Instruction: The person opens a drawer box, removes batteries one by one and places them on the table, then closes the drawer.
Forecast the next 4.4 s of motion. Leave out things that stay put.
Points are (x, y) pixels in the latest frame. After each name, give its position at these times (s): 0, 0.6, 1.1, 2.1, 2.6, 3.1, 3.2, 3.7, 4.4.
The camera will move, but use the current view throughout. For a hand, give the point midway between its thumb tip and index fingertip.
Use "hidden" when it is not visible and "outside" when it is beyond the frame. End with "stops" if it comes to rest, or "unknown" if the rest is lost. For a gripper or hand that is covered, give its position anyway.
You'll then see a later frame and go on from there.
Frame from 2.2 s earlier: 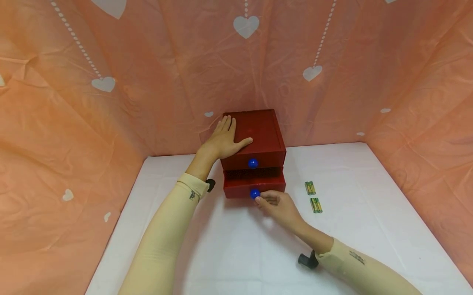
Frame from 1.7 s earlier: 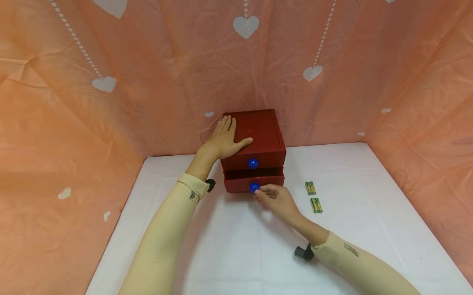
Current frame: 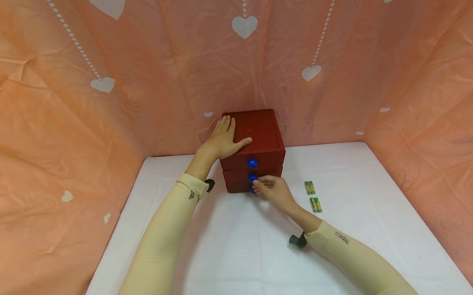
right hand: (252, 184) (254, 193) (253, 194) (250, 193) (250, 193) (249, 191) (249, 191) (248, 194) (248, 202)

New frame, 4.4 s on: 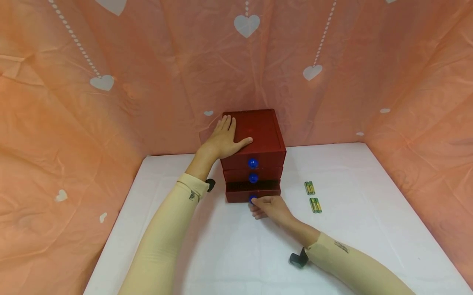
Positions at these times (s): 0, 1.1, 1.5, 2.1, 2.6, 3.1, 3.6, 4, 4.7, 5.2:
red drawer with blue knob: (253, 193) (255, 199) (255, 203) (256, 205) (256, 208) stops
right hand: (248, 203) (252, 217) (252, 223) (253, 227) (254, 234) (255, 241) (256, 245) (257, 248) (255, 249) (251, 232)

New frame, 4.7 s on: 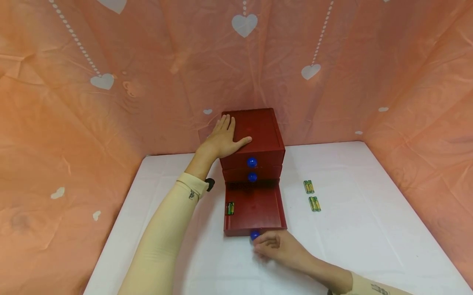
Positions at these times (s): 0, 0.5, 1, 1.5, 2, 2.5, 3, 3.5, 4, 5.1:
right hand: (252, 247) (248, 230) (238, 211) (233, 205) (231, 203) (229, 204) (229, 207) stops

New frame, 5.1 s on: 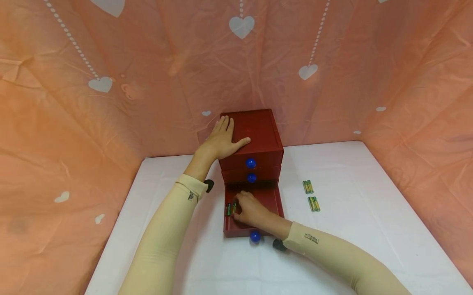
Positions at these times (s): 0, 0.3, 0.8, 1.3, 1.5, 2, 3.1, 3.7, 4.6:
green and yellow battery: (234, 209) (235, 208) (235, 206) (238, 206) (241, 205) (254, 202) (291, 206) (310, 217) (323, 222)
right hand: (230, 209) (233, 210) (231, 208) (235, 209) (238, 208) (250, 206) (289, 209) (308, 218) (319, 225)

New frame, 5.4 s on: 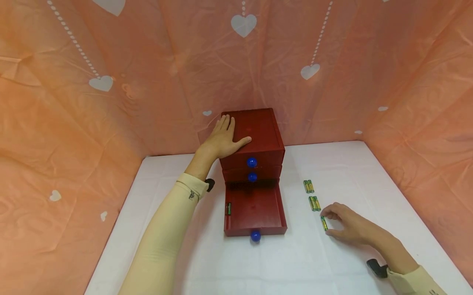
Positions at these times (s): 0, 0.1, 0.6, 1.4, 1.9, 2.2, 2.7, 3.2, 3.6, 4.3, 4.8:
right hand: (320, 226) (320, 226) (315, 217) (278, 205) (262, 203) (253, 204) (241, 203) (232, 204) (227, 205) (227, 207) (227, 209)

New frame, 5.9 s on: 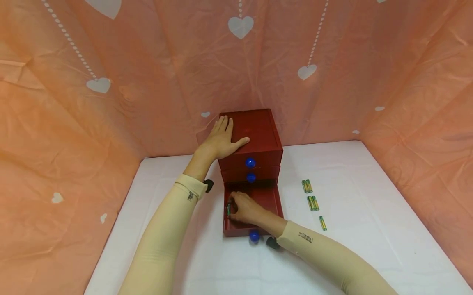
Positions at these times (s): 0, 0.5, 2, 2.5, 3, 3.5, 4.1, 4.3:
green and yellow battery: (228, 210) (229, 209) (235, 203) (242, 202) (252, 201) (261, 200) (277, 201) (283, 202)
right hand: (226, 211) (226, 209) (232, 206) (239, 205) (248, 204) (258, 203) (274, 204) (280, 205)

